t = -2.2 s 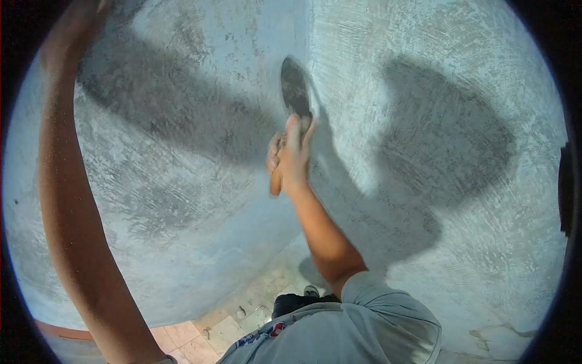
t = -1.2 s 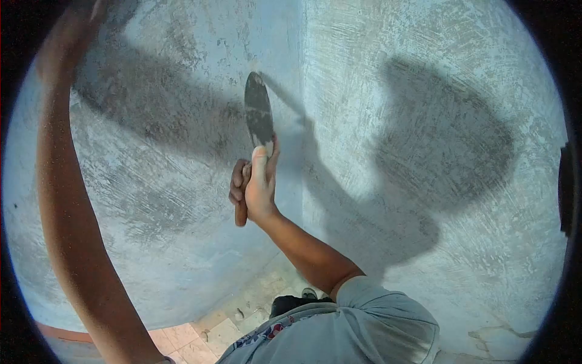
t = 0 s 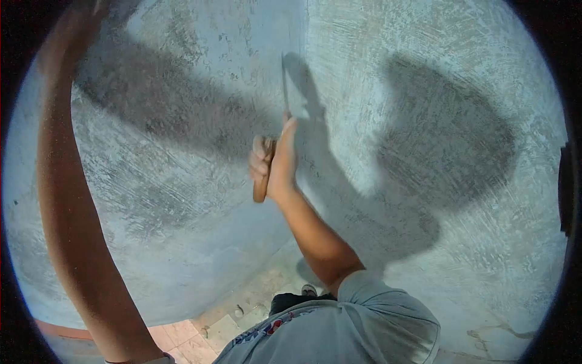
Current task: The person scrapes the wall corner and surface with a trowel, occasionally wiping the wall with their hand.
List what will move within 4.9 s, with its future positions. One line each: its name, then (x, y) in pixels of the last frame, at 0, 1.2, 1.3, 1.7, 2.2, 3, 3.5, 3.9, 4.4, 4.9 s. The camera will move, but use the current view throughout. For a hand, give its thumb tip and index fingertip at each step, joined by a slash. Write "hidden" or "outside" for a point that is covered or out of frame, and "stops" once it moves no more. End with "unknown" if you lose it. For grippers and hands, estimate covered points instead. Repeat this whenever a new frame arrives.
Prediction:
oval metal trowel with wooden handle: (286, 102) (302, 94) (308, 94) (300, 91) (305, 81) (260, 114) (266, 114) (270, 115) (275, 115) (289, 97)
right hand: (299, 122)/(261, 143) (315, 118)/(271, 123) (323, 113)/(282, 126) (297, 112)/(294, 104) (305, 103)/(279, 103) (264, 130)/(266, 115) unknown

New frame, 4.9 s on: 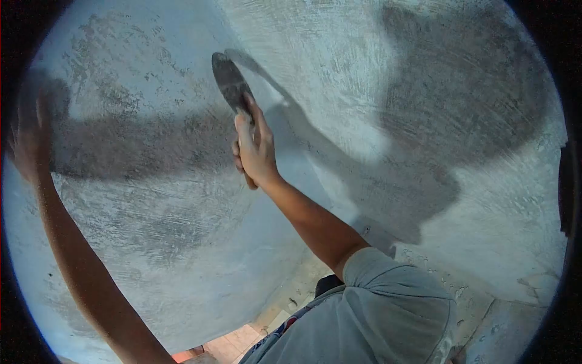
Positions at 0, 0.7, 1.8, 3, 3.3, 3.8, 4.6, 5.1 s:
oval metal trowel with wooden handle: (236, 95) (242, 131) (249, 86) (269, 112) (268, 107) (264, 103) (264, 130) (256, 127)
right hand: (236, 122)/(245, 105) (245, 145)/(254, 120) (251, 117)/(258, 93) (271, 132)/(273, 113) (273, 130)/(274, 112) (271, 128)/(274, 107) (271, 147)/(272, 119) (262, 142)/(267, 110)

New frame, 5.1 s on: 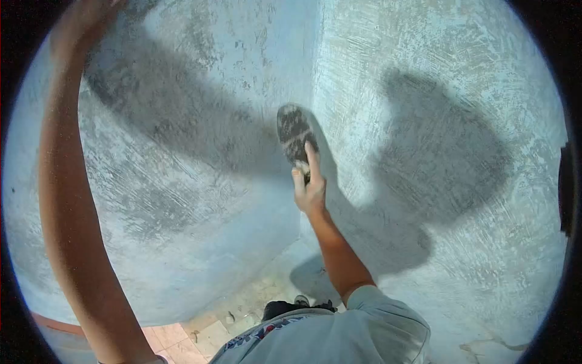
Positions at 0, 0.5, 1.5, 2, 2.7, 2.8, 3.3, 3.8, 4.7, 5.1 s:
oval metal trowel with wooden handle: (297, 145) (286, 146) (284, 115) (305, 100) (292, 106) (255, 137) (248, 128) (260, 114) (276, 114) (318, 115)
right hand: (296, 160)/(313, 135) (288, 158)/(300, 135) (287, 132)/(288, 114) (304, 118)/(288, 110) (286, 130)/(291, 115) (266, 153)/(275, 131) (254, 149)/(271, 125) (270, 138)/(280, 117) (286, 139)/(292, 118) (322, 131)/(315, 120)

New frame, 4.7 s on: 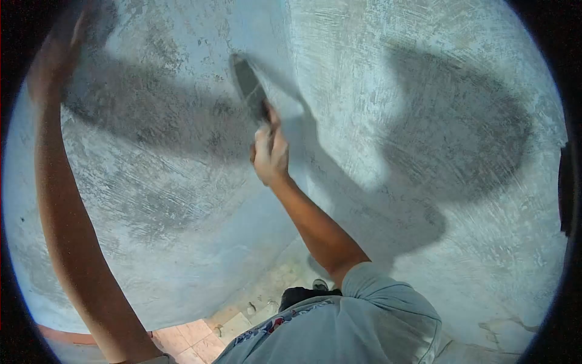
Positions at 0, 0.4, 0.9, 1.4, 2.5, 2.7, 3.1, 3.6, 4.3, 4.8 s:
oval metal trowel with wooden handle: (256, 101) (301, 95) (289, 119) (293, 87) (298, 112) (300, 95) (295, 94) (281, 117) (285, 87) (283, 82)
right hand: (268, 124)/(273, 102) (306, 111)/(300, 101) (281, 141)/(312, 102) (281, 114)/(318, 72) (287, 135)/(318, 90) (289, 124)/(322, 79) (286, 121)/(314, 89) (279, 124)/(297, 105) (276, 105)/(280, 101) (286, 85)/(291, 91)

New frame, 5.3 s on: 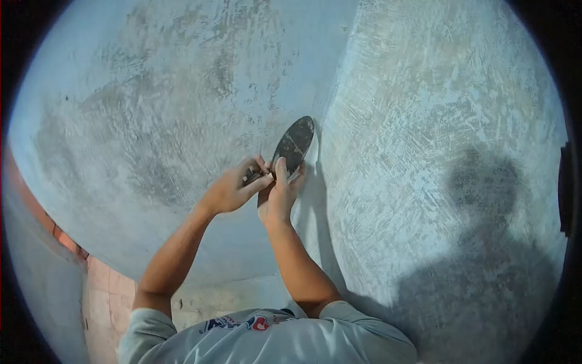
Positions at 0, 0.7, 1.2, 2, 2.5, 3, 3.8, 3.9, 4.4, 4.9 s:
oval metal trowel with wooden handle: (290, 153) (228, 111) (244, 106) (282, 102) (297, 104) (304, 103) (232, 116) (260, 110) (236, 115) (240, 121)
left hand: (267, 178)/(259, 174) (232, 126)/(214, 87) (248, 119)/(246, 76) (269, 115)/(285, 79) (274, 120)/(296, 91) (283, 120)/(301, 87) (235, 124)/(238, 85) (253, 122)/(260, 83) (234, 127)/(237, 89) (240, 130)/(245, 91)
right hand: (283, 160)/(301, 158) (274, 216)/(273, 210) (280, 255)/(278, 252) (279, 254)/(281, 248) (288, 259)/(289, 254) (282, 259)/(283, 252) (291, 245)/(294, 232) (291, 228)/(296, 210) (301, 218)/(306, 201) (305, 219)/(310, 200)

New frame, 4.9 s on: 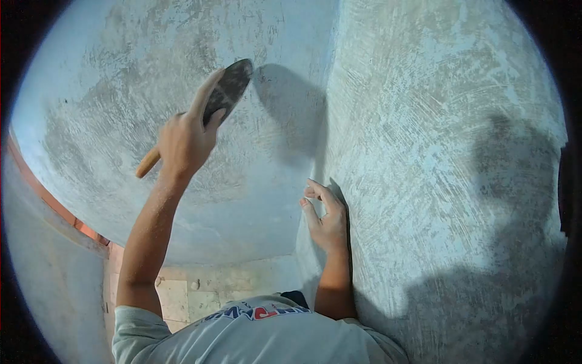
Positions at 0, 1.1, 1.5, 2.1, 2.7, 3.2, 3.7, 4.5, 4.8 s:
oval metal trowel with wooden handle: (222, 98) (219, 100) (200, 103) (219, 94) (236, 95) (233, 93) (228, 96) (271, 95) (253, 92)
left hand: (224, 108)/(223, 66) (216, 108)/(223, 67) (204, 105)/(205, 65) (227, 98)/(231, 57) (238, 103)/(240, 65) (242, 97)/(242, 59) (235, 103)/(235, 66) (261, 103)/(266, 68) (250, 105)/(252, 70)

